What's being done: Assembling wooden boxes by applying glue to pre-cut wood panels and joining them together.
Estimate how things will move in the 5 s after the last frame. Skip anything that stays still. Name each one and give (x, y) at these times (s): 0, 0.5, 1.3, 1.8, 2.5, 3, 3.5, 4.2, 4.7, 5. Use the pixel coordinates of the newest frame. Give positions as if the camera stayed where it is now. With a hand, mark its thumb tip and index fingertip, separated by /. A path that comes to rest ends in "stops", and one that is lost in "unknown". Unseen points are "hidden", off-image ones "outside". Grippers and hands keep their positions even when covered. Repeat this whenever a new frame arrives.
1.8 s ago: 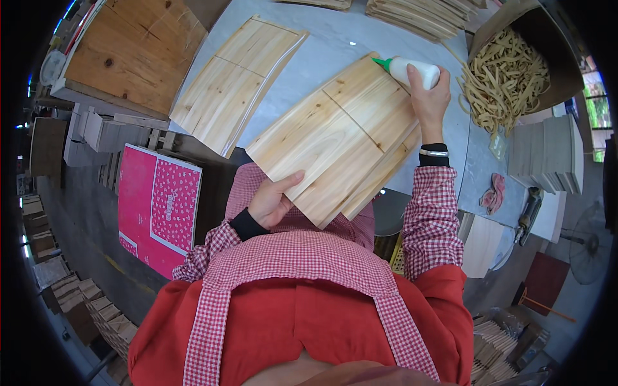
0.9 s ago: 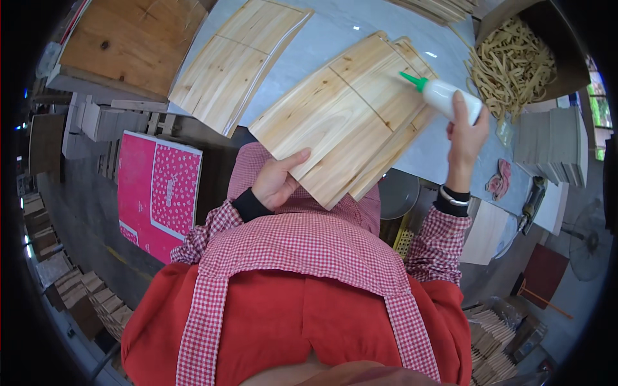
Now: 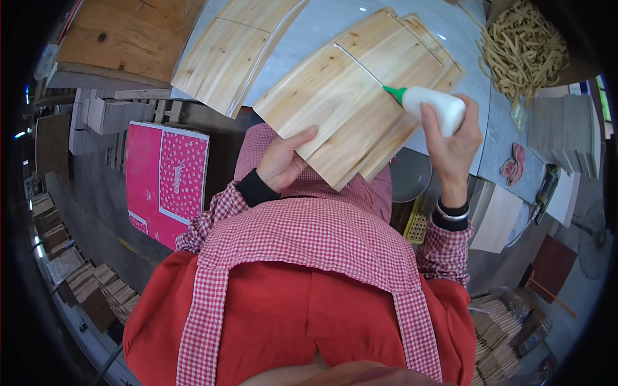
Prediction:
white glue bottle with green nozzle: (430, 107) (473, 134) (478, 104) (434, 156) (419, 167) (504, 157) (492, 123) (452, 40) (491, 84) (436, 71)
grooved wooden side panel: (343, 95) (357, 93) (353, 91) (358, 79) (362, 66) hidden hidden hidden hidden hidden
grooved wooden side panel: (398, 135) (398, 135) (398, 135) (398, 135) (398, 135) (398, 135) (398, 135) (397, 86) (390, 87) (386, 87)
left hand: (314, 128)/(318, 122) (305, 122)/(309, 115) (299, 121)/(303, 115) (309, 94)/(316, 90) (305, 85)/(315, 78) outside outside (339, 134)/(347, 139) unknown
right hand: (426, 106)/(452, 98) (487, 136)/(483, 138) (491, 102)/(487, 108) (450, 155)/(451, 150) (439, 177)/(445, 156) (521, 188)/(502, 161) (509, 140)/(496, 127) (452, 37)/(471, 39) (490, 78)/(506, 79) (443, 67)/(454, 70)

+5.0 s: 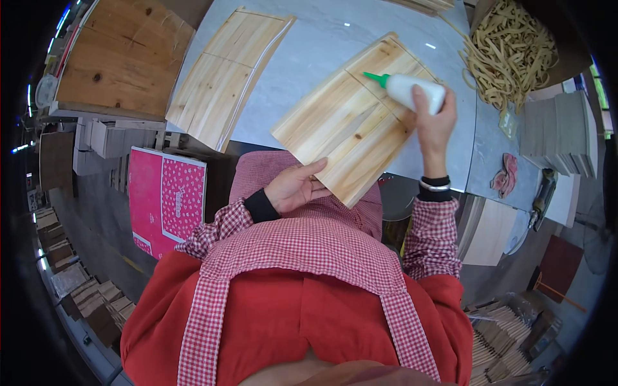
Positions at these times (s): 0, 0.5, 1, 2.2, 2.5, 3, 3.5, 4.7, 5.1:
white glue bottle with green nozzle: (411, 92) (420, 118) (463, 162) (468, 145) (440, 174) (424, 193) (510, 150) stops
grooved wooden side panel: (352, 120) (355, 122) (370, 125) (381, 120) (375, 115) (376, 111) (384, 102) (170, 83) (167, 145)
left hand: (323, 160)/(333, 162) (323, 162)/(333, 161) (320, 154)/(332, 151) (318, 140)/(332, 135) (325, 126)/(338, 121) (332, 119)/(345, 115) (319, 129)/(333, 122) (191, 175)/(207, 136) (174, 167)/(200, 132)
right hand: (417, 87)/(430, 88) (418, 117)/(439, 106) (470, 160)/(477, 158) (480, 138)/(477, 139) (456, 165)/(454, 162) (439, 186)/(443, 175) (502, 150)/(509, 163) unknown

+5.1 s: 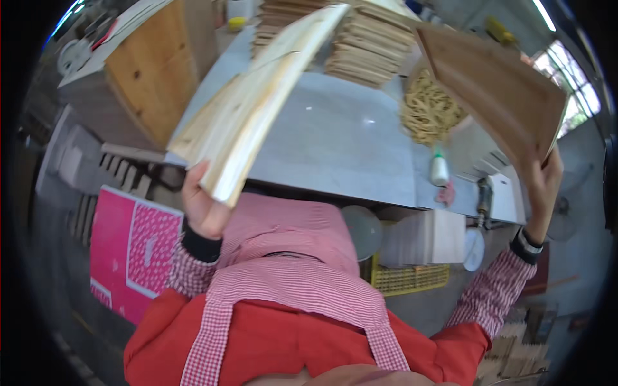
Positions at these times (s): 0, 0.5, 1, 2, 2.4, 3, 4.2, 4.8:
grooved wooden side panel: (256, 106) (253, 116) (289, 125) (295, 129) (302, 128) (303, 130) (308, 145) (319, 147)
grooved wooden side panel: (494, 89) (339, 161) (334, 160) (343, 177) stops
thin square plywood board: hidden hidden hidden (502, 139) (503, 140) (385, 104) (373, 103) (375, 102)
left hand: (199, 161)/(225, 142) (249, 167)/(247, 145) (284, 177)/(278, 164) (271, 196)/(260, 176) (278, 192)/(271, 178) (291, 190)/(288, 177) (297, 212)/(294, 198) (307, 215)/(302, 201)
right hand: (530, 155)/(530, 148) (345, 207)/(339, 182) (333, 205)/(329, 177) (467, 189)/(472, 191) (498, 149)/(500, 152) (415, 112)/(417, 108) (400, 105)/(402, 102) (383, 101)/(393, 93)

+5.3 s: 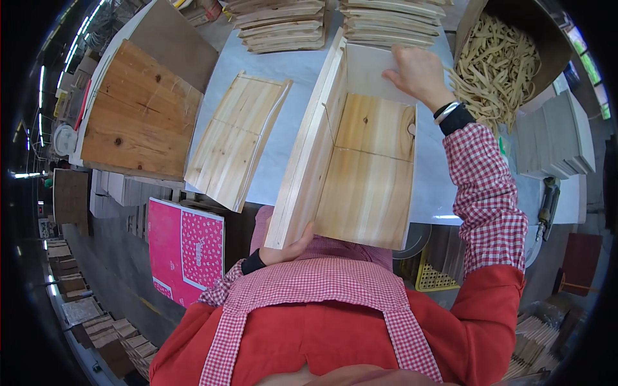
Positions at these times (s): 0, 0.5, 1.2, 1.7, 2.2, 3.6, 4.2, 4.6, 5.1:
grooved wooden side panel: (311, 150) (312, 147) (314, 154) (314, 154) (314, 154) (314, 154) (318, 166) (322, 159) (314, 196)
thin square plywood board: (381, 71) (381, 69) (396, 83) stops
thin square plywood board: (487, 238) (487, 238) (487, 238) (490, 254) (488, 226) (385, 122) (381, 132) (384, 133) (389, 142)
left hand: (311, 229)/(307, 214) (311, 227)/(310, 214) (292, 235)/(292, 227) (465, 276)/(460, 274) (456, 243)/(463, 237) (280, 163)/(285, 132) (335, 171)/(324, 123) (333, 175)/(328, 119) (257, 43)/(285, 42)
right hand: (387, 71)/(399, 56) (388, 69)/(399, 55) (475, 118)/(494, 106) (503, 257)/(516, 261) (507, 247)/(524, 236) (412, 123)/(422, 105) (402, 137)/(420, 122) (402, 134)/(420, 120) (408, 138)/(426, 113)

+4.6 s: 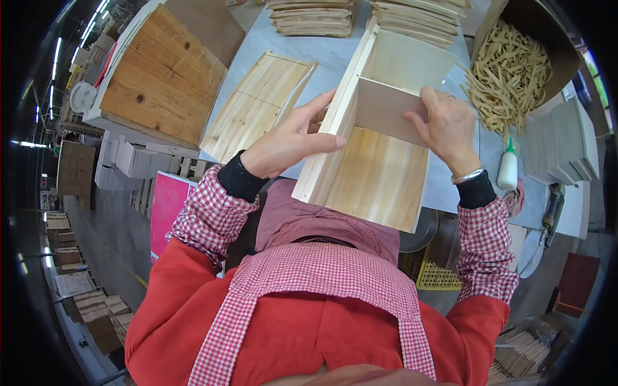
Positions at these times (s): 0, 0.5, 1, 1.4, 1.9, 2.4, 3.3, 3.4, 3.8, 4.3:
grooved wooden side panel: hidden outside outside (528, 86) (499, 175) (468, 165) (451, 161) (449, 161) (455, 158) (475, 152)
grooved wooden side panel: (336, 121) (334, 134) (334, 134) (334, 134) (322, 118) (319, 114) (325, 129) (325, 130) (326, 130) (331, 143)
left hand: (344, 142)/(341, 92) (278, 17)/(304, 19) unknown
right hand: (411, 113)/(429, 101) (417, 116)/(434, 93) (442, 138)/(469, 111) (493, 137)/(486, 95) (468, 242)/(489, 230) (440, 228)/(454, 210) (425, 233)/(429, 230) (424, 232)/(428, 229) (420, 232)/(429, 221) (475, 231)/(491, 213)

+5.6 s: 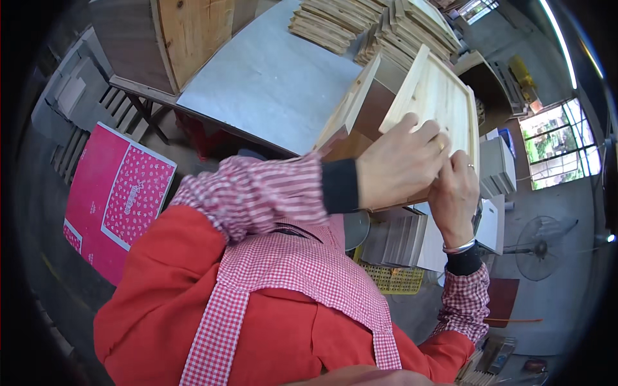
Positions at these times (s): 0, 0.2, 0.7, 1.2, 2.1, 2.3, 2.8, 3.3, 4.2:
grooved wooden side panel: (400, 188) (396, 193) (394, 197) (394, 197) (400, 201) (396, 204) hidden hidden (384, 205)
grooved wooden side panel: (346, 111) (346, 111) (347, 112) (331, 149) (327, 150) (330, 154) (340, 139) (348, 126) (348, 126)
grooved wooden side panel: (433, 111) (418, 115) (403, 113) (406, 122) (412, 132) (412, 131) (400, 134) stops
left hand: (430, 172)/(441, 151) (372, 159)/(385, 110) (350, 140)/(362, 109) (349, 132)/(362, 112) (340, 127)/(353, 111) (335, 128)/(349, 112) (319, 132)/(317, 105) (280, 149)/(282, 133) (268, 138)/(271, 122)
right hand: (441, 176)/(442, 148) (433, 178)/(428, 148) (425, 167)/(415, 136) (414, 162)/(411, 142) (434, 198)/(447, 181) (434, 199)/(443, 185) (440, 137)/(444, 131) (484, 128)/(486, 132) (478, 116)/(480, 121)

